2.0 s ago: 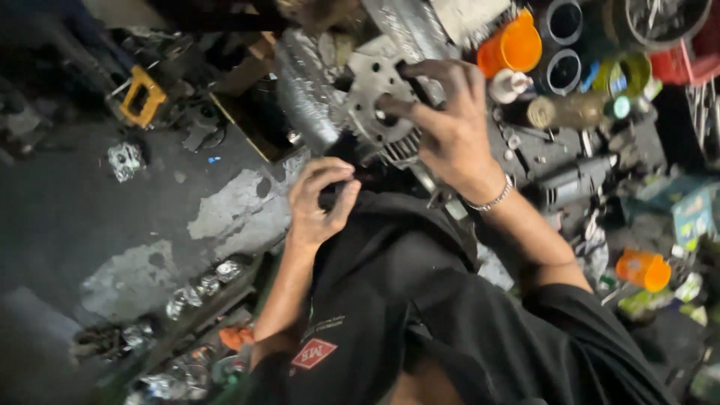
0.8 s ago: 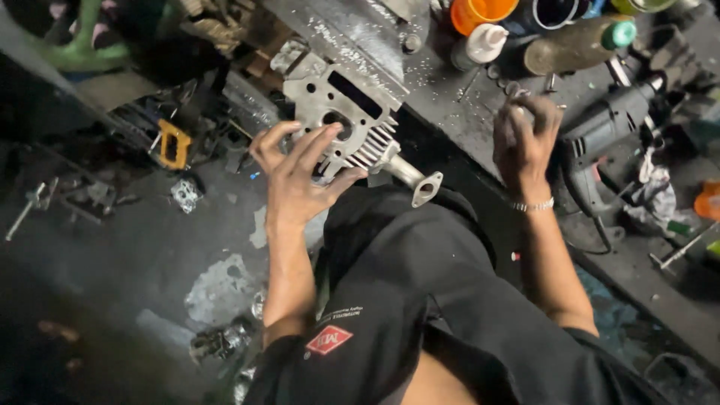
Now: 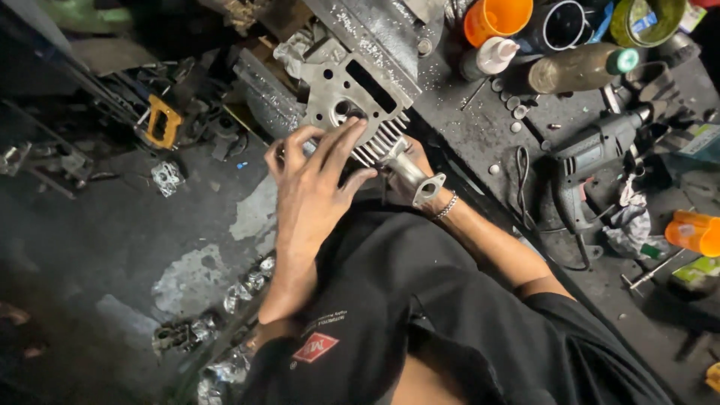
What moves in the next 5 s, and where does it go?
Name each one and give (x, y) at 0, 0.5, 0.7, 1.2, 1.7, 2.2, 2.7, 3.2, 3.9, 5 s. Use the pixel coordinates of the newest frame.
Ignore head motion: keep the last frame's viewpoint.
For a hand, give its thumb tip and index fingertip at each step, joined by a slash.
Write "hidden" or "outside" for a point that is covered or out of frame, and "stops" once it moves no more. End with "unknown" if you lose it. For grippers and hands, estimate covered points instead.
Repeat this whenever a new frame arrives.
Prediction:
plastic bottle with green cap: (579, 69) (579, 69) (579, 69) (579, 69) (579, 69) (579, 69) (588, 93) (478, 53) (584, 48) (567, 81)
engine valve with dark round head: hidden hidden hidden hidden hidden (330, 115) (373, 101) (381, 103) (396, 111) (376, 103)
left hand: (375, 175)/(358, 120) (368, 178)/(368, 111) (369, 187)/(376, 125) (368, 176)/(371, 117) (358, 178)/(370, 109) (372, 208)/(368, 200) (383, 146)/(376, 126) (379, 148)/(379, 127) (394, 154)/(396, 132) (387, 145)/(386, 124)
right hand: (379, 152)/(376, 142) (382, 147)/(378, 143) (386, 153)/(384, 150) (392, 154)/(383, 144) (384, 156)/(380, 164) (501, 108)/(535, 102) (542, 89)/(607, 85) (460, 75)/(465, 69) (578, 67)/(683, 59) (548, 97)/(616, 91)

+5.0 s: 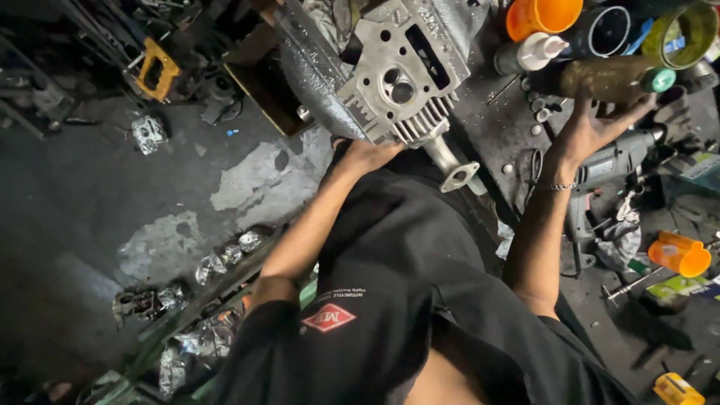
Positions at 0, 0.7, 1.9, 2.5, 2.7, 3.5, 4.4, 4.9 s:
plastic bottle with green cap: (613, 79) (598, 120) (667, 76) (592, 103) stops
engine valve with dark round head: (402, 92) (399, 98) (402, 85) (394, 86) (402, 84) (418, 81) (417, 80) (409, 76)
left hand: (406, 135)/(406, 111) (395, 139)/(400, 118) (396, 126)/(402, 109) stops
right hand: (582, 91)/(657, 89) (562, 129)/(657, 115) (660, 90)/outside (593, 91)/(685, 101) (543, 110)/(590, 90) (431, 131)/(427, 95) (468, 104)/(467, 84) (469, 113)/(459, 52)

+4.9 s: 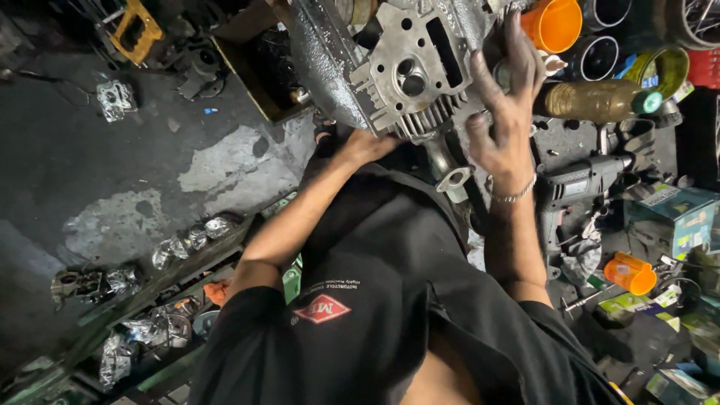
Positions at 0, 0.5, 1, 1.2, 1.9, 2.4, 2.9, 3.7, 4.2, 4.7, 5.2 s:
engine valve with dark round head: (413, 84) (403, 79) (405, 70) (407, 70) (411, 69) (391, 58) (384, 52) outside stops
left hand: (397, 131)/(403, 107) (384, 114)/(388, 94) (394, 130)/(395, 96) (398, 127)/(398, 97) (389, 127)/(392, 97) (378, 119)/(378, 89) (386, 118)/(385, 111) (376, 121)/(377, 108) (369, 122)/(373, 110) (379, 128)/(384, 119) (394, 132)/(398, 125)
right hand: (476, 111)/(468, 55) (510, 90)/(484, 53) (496, 83)/(462, 59) (438, 112)/(425, 71) (496, 94)/(477, 68) (420, 116)/(415, 83) (409, 96)/(404, 56) (464, 23)/outside (494, 11)/outside (483, 27)/outside (518, 80)/(527, 75)

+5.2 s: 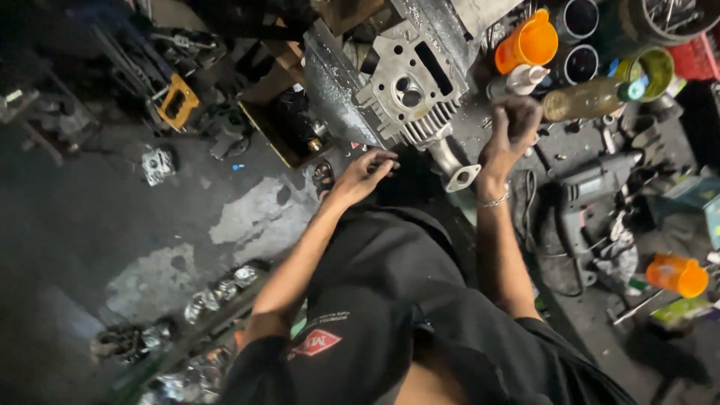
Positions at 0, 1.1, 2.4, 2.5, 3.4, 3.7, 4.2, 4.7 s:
engine valve with dark round head: (412, 98) (391, 119) (406, 139) (407, 140) (402, 134) (386, 139) (336, 138) (327, 131)
left hand: (389, 164)/(393, 157) (399, 145)/(400, 134) (413, 167)/(413, 152) (413, 167)/(413, 156) (410, 168)/(410, 159) (403, 168)/(406, 160) (406, 167)/(411, 157) (382, 182)/(386, 173)
right hand: (495, 109)/(503, 104) (403, 149)/(397, 142) (416, 170)/(412, 160) (412, 169)/(405, 159) (409, 163)/(401, 154) (414, 158)/(410, 146) (399, 114)/(419, 91) (397, 100)/(427, 76)

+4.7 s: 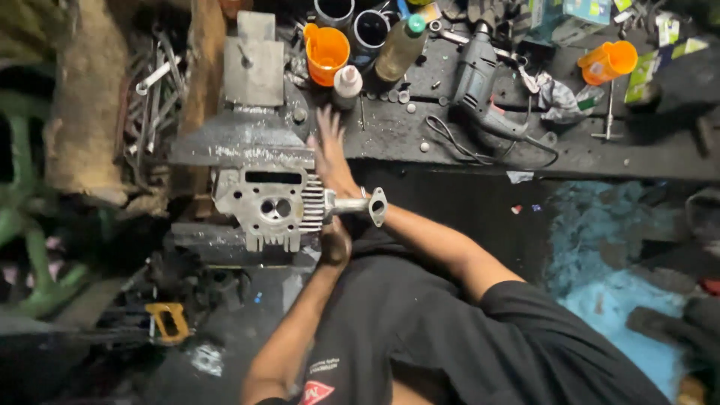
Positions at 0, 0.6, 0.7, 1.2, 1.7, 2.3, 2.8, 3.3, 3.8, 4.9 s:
engine valve with dark round head: (283, 208) (303, 205) (304, 208) (304, 211) (305, 210) (335, 179) (347, 169) (355, 174) (352, 172) (339, 177)
left hand: (355, 216)/(355, 206) (350, 214)/(350, 205) (350, 215)/(351, 207) (355, 220)/(355, 211) (358, 222)/(358, 212) (370, 202)/(365, 193) (370, 186)/(368, 182) (371, 193)/(365, 183) (361, 187)/(359, 182) (378, 201)/(369, 193)
right hand: (312, 153)/(321, 119) (324, 180)/(328, 148) (322, 190)/(325, 156) (320, 199)/(322, 162) (325, 179)/(328, 142) (363, 186)/(352, 174) (364, 184)/(353, 177) (380, 174)/(369, 166) (374, 179)/(364, 171) (370, 187)/(360, 177)

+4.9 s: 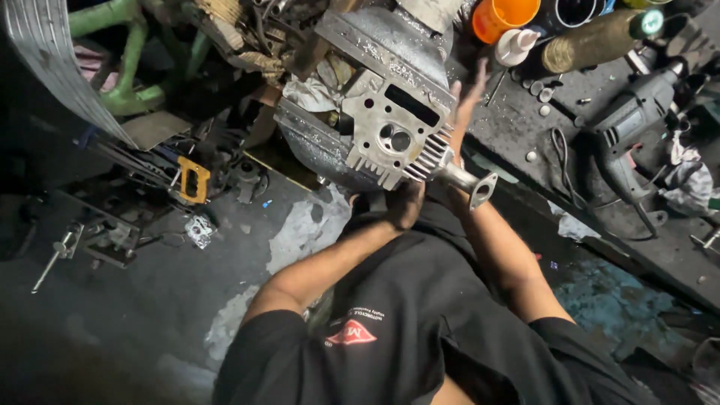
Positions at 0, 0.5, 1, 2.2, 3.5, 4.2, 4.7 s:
engine valve with dark round head: (401, 142) (390, 142) (388, 145) (413, 134) (380, 156) (385, 155) (389, 154)
left hand: (424, 184)/(419, 172) (416, 180)/(413, 168) (409, 176)/(407, 165) (428, 177)/(428, 164) (401, 187)/(402, 185) (402, 181)/(402, 181) (407, 180)/(406, 177)
right hand: (423, 167)/(419, 153) (413, 166)/(405, 162) (415, 166)/(408, 155) (441, 141)/(439, 131) (407, 150)/(425, 129) (402, 177)/(398, 159) (400, 185)/(399, 182)

